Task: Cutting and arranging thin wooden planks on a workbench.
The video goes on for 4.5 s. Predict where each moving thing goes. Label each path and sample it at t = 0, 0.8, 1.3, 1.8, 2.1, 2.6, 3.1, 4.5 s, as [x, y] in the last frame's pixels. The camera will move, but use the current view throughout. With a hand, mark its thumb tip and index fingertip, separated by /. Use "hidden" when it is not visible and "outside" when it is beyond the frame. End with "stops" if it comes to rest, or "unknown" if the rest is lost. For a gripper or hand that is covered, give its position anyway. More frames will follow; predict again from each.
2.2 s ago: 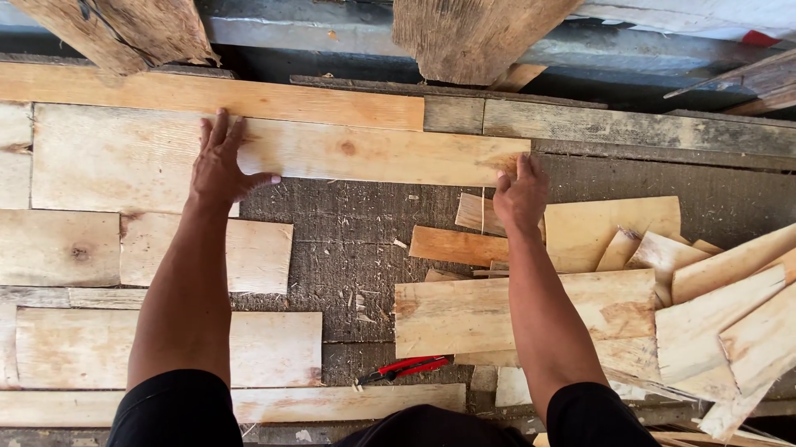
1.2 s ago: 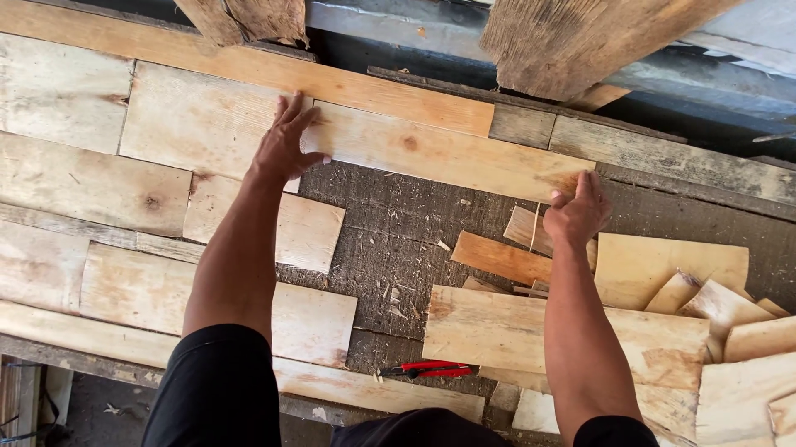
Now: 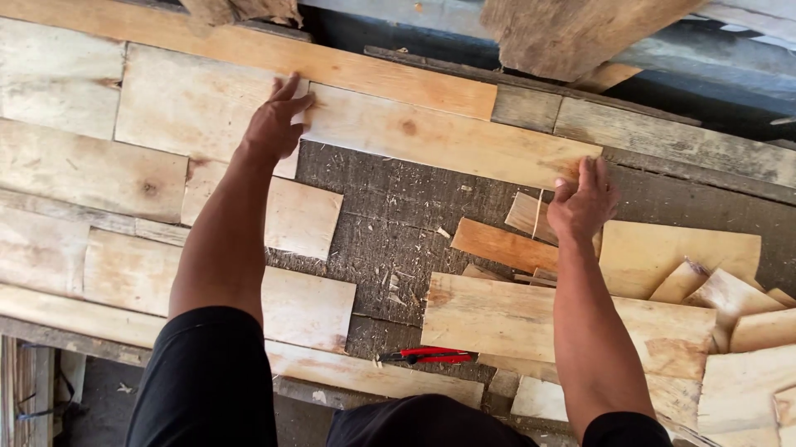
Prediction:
wide plank with brown-stained ends: [541, 323] [541, 323] [541, 323] [541, 323] [541, 323] [600, 337] [627, 396] [597, 359]
bunch of pale curled planks: [752, 391] [752, 391] [752, 391] [752, 391] [752, 391] [752, 391] [752, 391] outside
thin wood sliver: [537, 214] [539, 201] [524, 185] hidden hidden hidden hidden hidden
left hand: [304, 129]/[314, 96] [315, 97]/[320, 82] [299, 124]/[304, 72] [288, 116]/[282, 55] [334, 197]/[324, 214] [437, 305]/[425, 280] [424, 322]/[419, 316] [352, 397]/[346, 367]
right hand: [560, 180]/[583, 157] [539, 210]/[541, 208] [530, 206]/[540, 199] [511, 334]/[507, 315] [587, 370]/[591, 358] [715, 411]/[755, 413] [657, 417]/[709, 388] outside

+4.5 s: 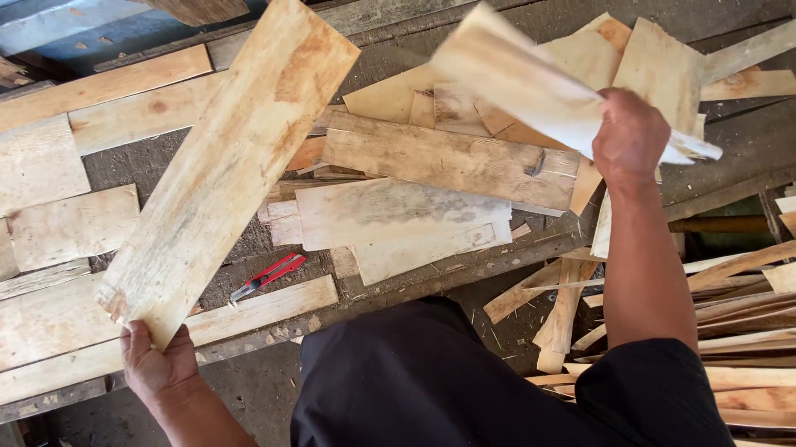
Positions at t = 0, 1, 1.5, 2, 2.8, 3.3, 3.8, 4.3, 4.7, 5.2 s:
wide plank with brown-stained ends: [230, 168] [462, 263] [457, 232] [396, 238] [388, 205] [383, 196] [428, 175] [446, 198] [446, 198] [454, 175]
dark speckled plank: [450, 161] [450, 161] [429, 166] [291, 175] [194, 334] [172, 357] [136, 343] [146, 330] [149, 320] [158, 324]
bunch of pale curled planks: [560, 93] [620, 55] stops
bunch of cream planks: [404, 223] [404, 223] [404, 223] [404, 223] [404, 223] [404, 223] [404, 223] [321, 248] [325, 242] [327, 170]
left hand: [130, 322]/[125, 305] [329, 279]/[333, 272] [351, 243]/[355, 242] [330, 216]/[311, 203] [185, 362]/[187, 361] [152, 392]/[150, 386] [116, 384]/[117, 377] [120, 372]/[124, 361] [119, 367]/[128, 358] [130, 369]/[138, 360]
right hand: [603, 111]/[589, 105] [497, 180]/[491, 129] [514, 147]/[503, 145] [425, 148]/[432, 151] [293, 254]/[259, 196] [310, 233]/[270, 178] [347, 169]/[332, 125] [399, 271]/[367, 214] [403, 262]/[365, 216] [401, 189]/[391, 179]

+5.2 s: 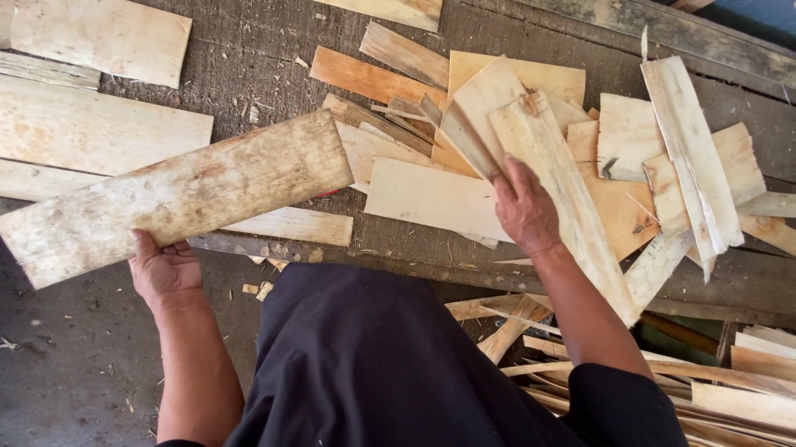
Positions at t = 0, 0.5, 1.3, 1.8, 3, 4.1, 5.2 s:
wide plank with brown-stained ends: [566, 205] [589, 217] [675, 168] [726, 138] [695, 171] stops
dark speckled plank: [180, 196] [181, 199] [179, 202] [159, 213] [170, 210] [326, 184] [412, 192]
smooth yellowish plank: hidden hidden hidden hidden [531, 97] [536, 129] [345, 133]
bunch of cream planks: [479, 143] [542, 141] [627, 117] [643, 78] [607, 102] stops
whitish rectangular plank: [435, 201] [435, 201] [435, 201] [435, 201] [593, 150] [547, 176] [599, 168]
left hand: [129, 231]/[137, 223] [129, 235]/[132, 227] [130, 240]/[134, 227] [113, 253]/[119, 244] [126, 250]/[128, 243] [287, 194]/[285, 190] [275, 124]/[274, 121]
right hand: [497, 188]/[493, 174] [560, 182]/[550, 160] [681, 169]/[694, 118] [686, 132]/[679, 113] [630, 169]/[626, 168] [573, 203]/[608, 156] [412, 184]/[423, 124]

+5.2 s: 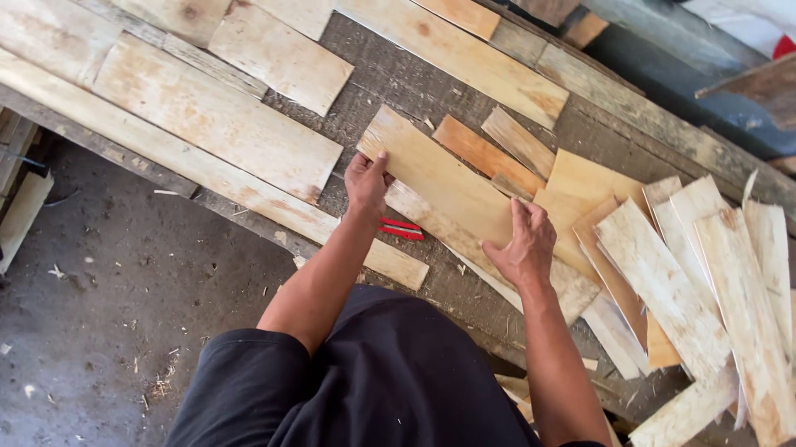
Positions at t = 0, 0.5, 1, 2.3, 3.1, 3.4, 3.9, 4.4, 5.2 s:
smooth yellowish plank: [442, 180] [386, 125] [369, 102] [440, 100] [437, 85] [436, 82] [430, 79] stops
left hand: [383, 151]/[382, 148] [308, 84]/[302, 88] [283, 64]/[282, 64] [363, 49]/[360, 60] [345, 39]/[349, 31] [348, 35]/[349, 32] [344, 32]/[347, 28] stops
right hand: [485, 245]/[516, 198] [495, 192]/[527, 156] [502, 166]/[529, 134] [516, 139]/[519, 140] [508, 118]/[511, 118] [505, 111]/[513, 110] [503, 110]/[513, 107] [499, 112]/[511, 107] [498, 115]/[510, 109]

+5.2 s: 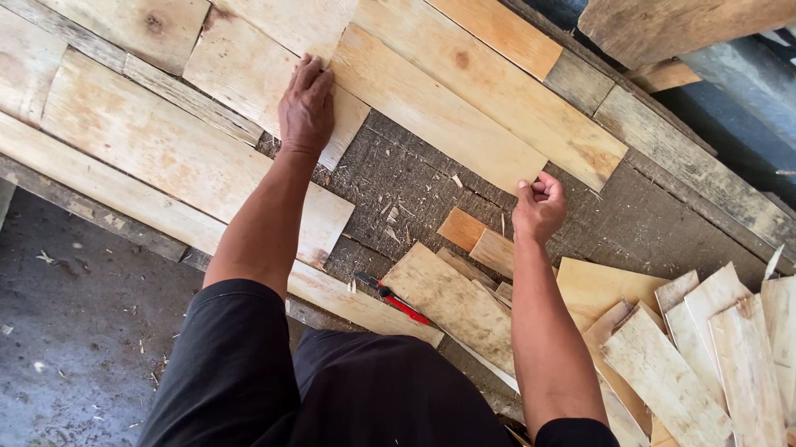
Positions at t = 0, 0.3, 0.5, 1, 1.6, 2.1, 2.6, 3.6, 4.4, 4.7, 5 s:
red utility knife: [394, 300] [394, 300] [394, 300] [394, 300] [394, 300] [394, 300] [390, 316] [466, 311] [520, 241] stops
smooth yellowish plank: [435, 109] [436, 113] [437, 113] [431, 115] [438, 119] [450, 130] stops
left hand: [328, 76]/[332, 75] [364, 89]/[334, 84] [370, 96]/[340, 81] [465, 143]/[414, 78] [467, 146]/[419, 79] [391, 197]/[391, 195] [360, 281]/[364, 273] [422, 212]/[438, 201] [493, 227]/[523, 210] stops
right hand: [523, 183]/[539, 176] [519, 184]/[536, 178] [519, 184]/[536, 179] [515, 187]/[532, 180] [463, 306]/[462, 310] [418, 327]/[423, 320] [398, 339]/[396, 332] [471, 317]/[462, 301] [515, 258]/[544, 232] [512, 263]/[542, 231] [507, 272]/[536, 238]

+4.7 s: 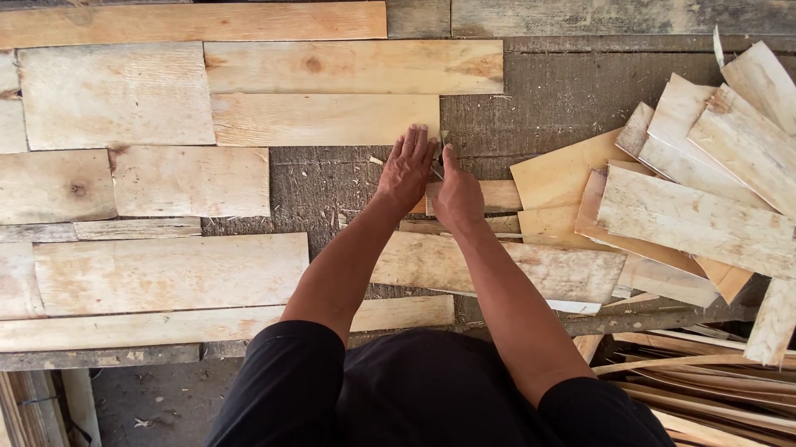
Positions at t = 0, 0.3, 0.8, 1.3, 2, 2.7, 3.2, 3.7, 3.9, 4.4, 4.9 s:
red utility knife: [442, 163] [442, 163] [450, 161] [442, 159] [441, 167] [439, 157] [450, 135] [462, 114] [463, 112] [449, 150] [438, 158]
right hand: [446, 185]/[452, 143] [447, 196]/[452, 152] [453, 177]/[457, 143] [444, 175]/[453, 141] [448, 189]/[449, 151] [446, 175]/[449, 140] [453, 191]/[457, 144] [439, 139]/[443, 133] [439, 134]/[443, 133] [450, 166]/[466, 127] [446, 184]/[449, 141]

